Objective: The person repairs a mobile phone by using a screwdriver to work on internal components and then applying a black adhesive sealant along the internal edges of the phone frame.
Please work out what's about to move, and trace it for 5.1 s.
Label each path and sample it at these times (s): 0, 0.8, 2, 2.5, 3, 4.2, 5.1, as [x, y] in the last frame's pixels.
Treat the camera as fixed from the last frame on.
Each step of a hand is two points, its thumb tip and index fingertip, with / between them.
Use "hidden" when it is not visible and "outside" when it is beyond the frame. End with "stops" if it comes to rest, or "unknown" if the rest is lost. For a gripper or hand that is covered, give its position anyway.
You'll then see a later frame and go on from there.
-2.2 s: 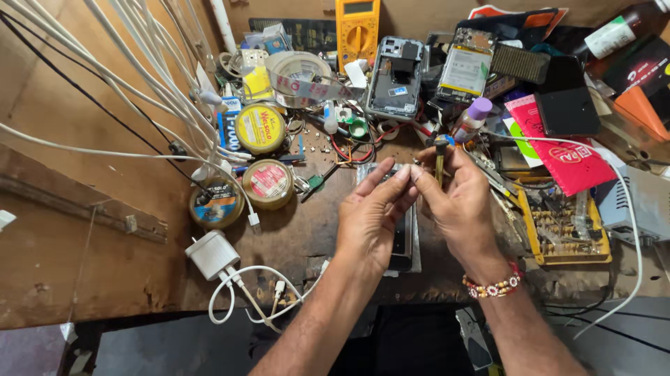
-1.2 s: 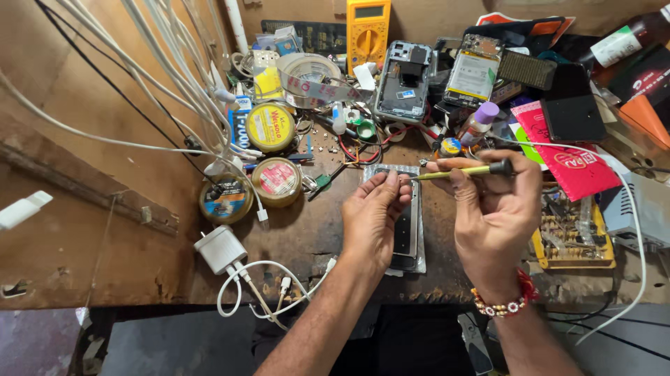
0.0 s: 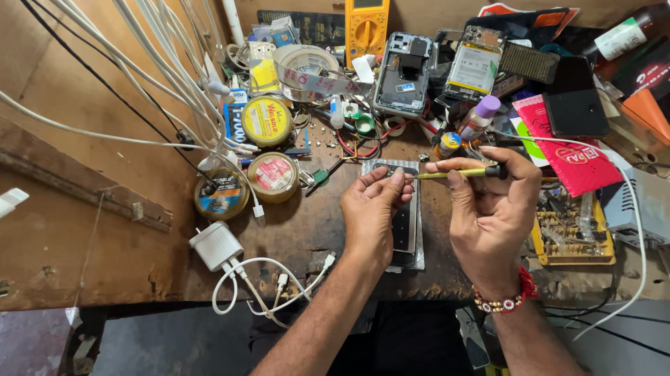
yellow precision screwdriver with black cap: [463, 173] [464, 176] [462, 173] [468, 172] [449, 174] [444, 167] [438, 180]
opened black phone with bubble wrap backing: [403, 221] [403, 221] [403, 221] [403, 221] [393, 209] stops
left hand: [398, 172]/[386, 170] [399, 173]/[387, 172] [391, 171]/[390, 171] [378, 173]/[377, 168] [422, 245]/[387, 202] [418, 246]/[381, 201] [417, 247]/[381, 202]
right hand: [451, 174]/[487, 151] [452, 178]/[486, 157] [444, 172]/[474, 154] [454, 169]/[486, 153] [437, 172]/[455, 154] [435, 165]/[453, 149] [430, 178]/[449, 158]

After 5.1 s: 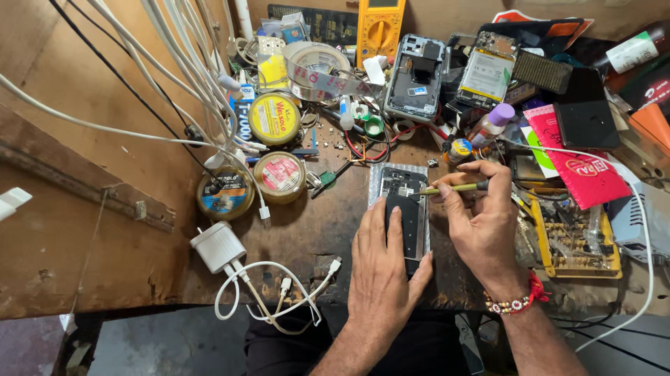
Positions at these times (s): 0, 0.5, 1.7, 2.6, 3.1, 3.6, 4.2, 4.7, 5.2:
yellow precision screwdriver with black cap: [452, 189] [450, 190] [433, 187] [434, 181] [433, 181] [435, 181] [434, 179] [435, 176] [434, 181]
right hand: [444, 187]/[464, 167] [440, 188]/[460, 168] [425, 186]/[439, 169] [421, 185]/[437, 165] [416, 188]/[431, 161] stops

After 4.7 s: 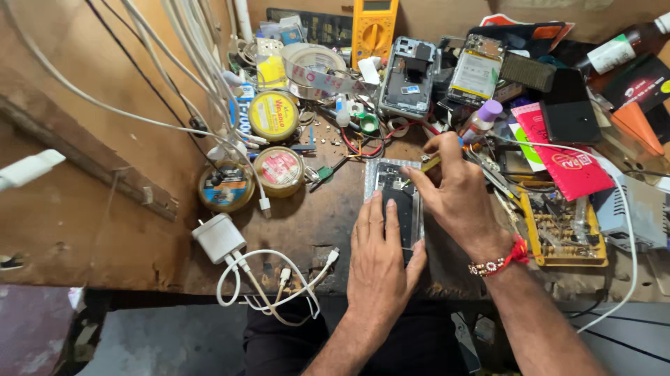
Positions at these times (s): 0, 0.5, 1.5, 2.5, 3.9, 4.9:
yellow precision screwdriver with black cap: [429, 163] [428, 167] [435, 209] [452, 174] [345, 141] [334, 130]
opened black phone with bubble wrap backing: [398, 211] [397, 213] [396, 212] [399, 209] [393, 219] [396, 226]
left hand: [418, 242]/[387, 202] [419, 244]/[387, 202] [412, 266]/[375, 213] [407, 235]/[379, 209] [376, 229]/[367, 208] [382, 227]/[371, 205]
right hand: [407, 171]/[429, 150] [407, 174]/[426, 151] [421, 210]/[429, 205] [444, 171]/[444, 162] [347, 146]/[335, 130] [337, 130]/[323, 119]

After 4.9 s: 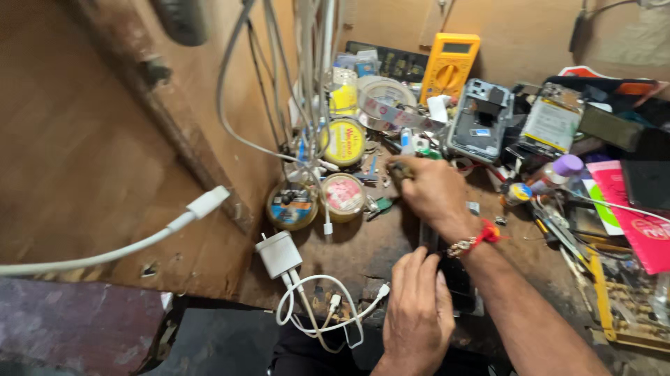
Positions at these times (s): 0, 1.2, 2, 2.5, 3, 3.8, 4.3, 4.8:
yellow precision screwdriver with black cap: [399, 171] [377, 174] [533, 262] [558, 266] [560, 248] [536, 213] [521, 203] [508, 279]
opened black phone with bubble wrap backing: [456, 280] [452, 269] [453, 254] [460, 259] [458, 260] [460, 258] [456, 255] [458, 251]
left hand: [440, 278]/[432, 254] [441, 279]/[432, 256] [441, 282]/[437, 257] [453, 299]/[444, 264] [459, 315]/[441, 267] [461, 313]/[443, 266] [463, 309]/[437, 264] [465, 308]/[436, 260]
right hand: [401, 172]/[389, 159] [394, 165]/[397, 162] [516, 257]/[517, 249] [536, 260]/[541, 259] [543, 244]/[545, 238] [523, 212]/[533, 210] [524, 221]/[528, 212] [486, 275]/[481, 275]

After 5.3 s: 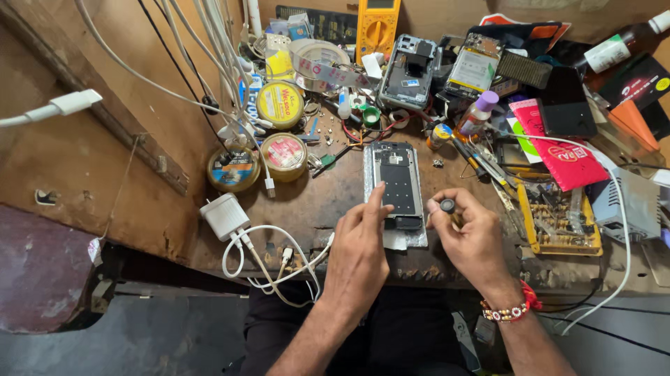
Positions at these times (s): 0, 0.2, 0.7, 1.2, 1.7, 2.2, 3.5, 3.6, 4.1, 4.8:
yellow precision screwdriver with black cap: [451, 211] [454, 212] [454, 209] [443, 203] [437, 193] [446, 180] [460, 180] [460, 181] [457, 182] [456, 176]
opened black phone with bubble wrap backing: [396, 186] [399, 185] [404, 185] [404, 172] stops
left hand: [374, 231]/[379, 183] [369, 241]/[381, 186] [380, 231]/[380, 188] [420, 188]/[412, 169] [412, 187]/[392, 172] [415, 181]/[398, 166] [395, 171]/[384, 175] [396, 171]/[386, 175] stops
right hand: [430, 205]/[431, 202] [434, 207]/[435, 204] [437, 207]/[439, 208] [428, 201]/[429, 193] [423, 196]/[431, 184] [428, 187]/[433, 180] [456, 180]/[487, 167] [457, 180]/[488, 168] [450, 183]/[483, 170] [444, 176]/[473, 158]

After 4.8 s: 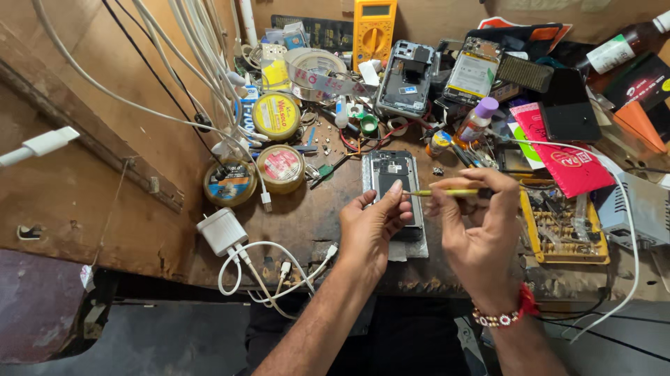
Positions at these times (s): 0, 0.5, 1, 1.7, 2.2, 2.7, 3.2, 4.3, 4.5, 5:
yellow precision screwdriver with black cap: [450, 192] [460, 189] [501, 190] [482, 202] [470, 211] [472, 213] [459, 218] [473, 225] [472, 227] [470, 229]
left hand: [396, 185]/[386, 188] [382, 178]/[390, 190] [427, 177]/[440, 186] [392, 192]/[392, 190] [395, 215]/[386, 211] [400, 218]/[386, 214] [389, 217]/[383, 215] [385, 231]/[414, 226] [382, 232]/[413, 225] [378, 231]/[413, 226]
right hand: [438, 192]/[467, 173] [458, 180]/[484, 171] [513, 187]/[543, 179] [486, 195]/[508, 186] [469, 204]/[491, 190] [470, 207]/[494, 193] [455, 213]/[480, 195] [468, 219]/[497, 204] [466, 222]/[494, 208] [463, 224]/[491, 209]

